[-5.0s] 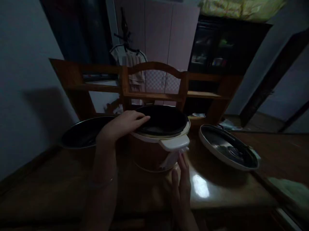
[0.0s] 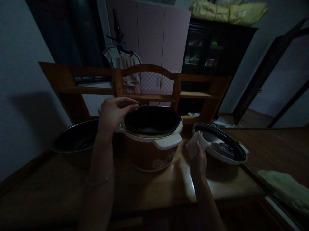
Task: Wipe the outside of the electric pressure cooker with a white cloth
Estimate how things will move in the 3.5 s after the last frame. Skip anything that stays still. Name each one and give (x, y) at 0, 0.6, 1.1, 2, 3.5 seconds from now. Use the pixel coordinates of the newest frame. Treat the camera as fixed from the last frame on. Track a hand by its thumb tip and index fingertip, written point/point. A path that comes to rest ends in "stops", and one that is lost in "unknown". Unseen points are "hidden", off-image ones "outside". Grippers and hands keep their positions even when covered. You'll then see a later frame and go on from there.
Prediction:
white cloth: (196, 144) (184, 134) (184, 135) hidden hidden
left hand: (139, 105)/(138, 104) (149, 115)/(147, 122) (150, 117)/(145, 124) stops
right hand: (200, 143)/(200, 135) (183, 135)/(184, 127) (183, 137)/(179, 130) unknown

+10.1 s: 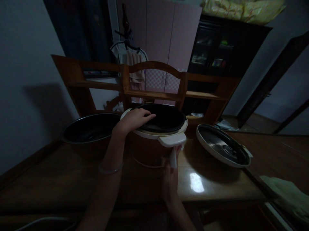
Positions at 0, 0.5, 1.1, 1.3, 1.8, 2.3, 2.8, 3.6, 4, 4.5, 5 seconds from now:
white cloth: (174, 157) (160, 164) (171, 156) (156, 152) (139, 150) (142, 162) (161, 162) (155, 153) (154, 154) (195, 155) (184, 139)
left hand: (156, 116)/(152, 120) (156, 115)/(152, 121) (156, 116)/(151, 121) (156, 115)/(152, 120) (156, 115)/(152, 120) (156, 115)/(152, 121) (156, 115)/(151, 121) (158, 112)/(156, 119) (158, 111)/(156, 117) (160, 102)/(162, 111) (169, 124)/(170, 124)
right hand: (168, 159)/(171, 147) (147, 179)/(159, 164) (168, 162)/(179, 147) (150, 177)/(151, 155) (146, 164)/(136, 151) (149, 174)/(141, 168) (167, 172)/(157, 172) (164, 166)/(151, 158) (158, 165)/(145, 159) (199, 152)/(195, 144) (186, 141)/(189, 132)

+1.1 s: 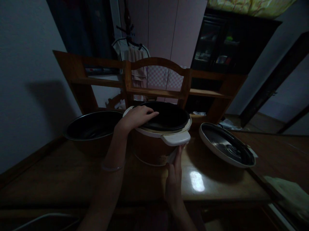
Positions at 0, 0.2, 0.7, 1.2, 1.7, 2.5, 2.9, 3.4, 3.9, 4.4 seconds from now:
white cloth: (174, 155) (159, 151) (141, 149) (144, 160) (164, 161) (157, 152) (157, 153) (198, 155) (188, 138) (190, 132)
left hand: (159, 114)/(154, 119) (159, 113)/(154, 119) (159, 113)/(155, 118) (159, 113)/(154, 119) (159, 113)/(154, 119) (161, 110)/(158, 117) (161, 109)/(158, 115) (164, 99)/(166, 109) (173, 123)/(173, 122) (195, 146)/(180, 126)
right hand: (171, 161)/(182, 146) (153, 176)/(154, 154) (148, 163)/(138, 149) (151, 173)/(143, 166) (170, 171)/(159, 171) (166, 165)/(154, 157) (160, 164)/(147, 158) (203, 152)/(198, 143) (189, 140)/(192, 131) (190, 135)/(191, 127)

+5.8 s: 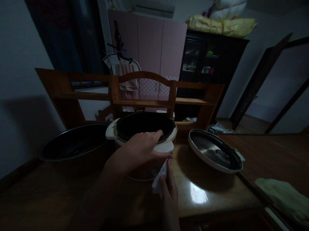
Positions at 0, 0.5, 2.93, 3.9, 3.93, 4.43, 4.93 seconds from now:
white cloth: (160, 178) hidden (183, 177) (186, 171) (186, 172) (187, 167) (186, 163)

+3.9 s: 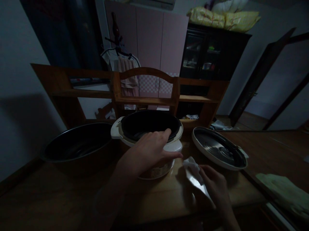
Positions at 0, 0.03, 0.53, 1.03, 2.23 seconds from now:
white cloth: (193, 169) (192, 170) (194, 166) (193, 161) (192, 160)
right hand: (198, 167)/(196, 169) (197, 167)/(196, 169) (204, 164)/(201, 163) (199, 158)/(192, 151) (202, 159)/(193, 150)

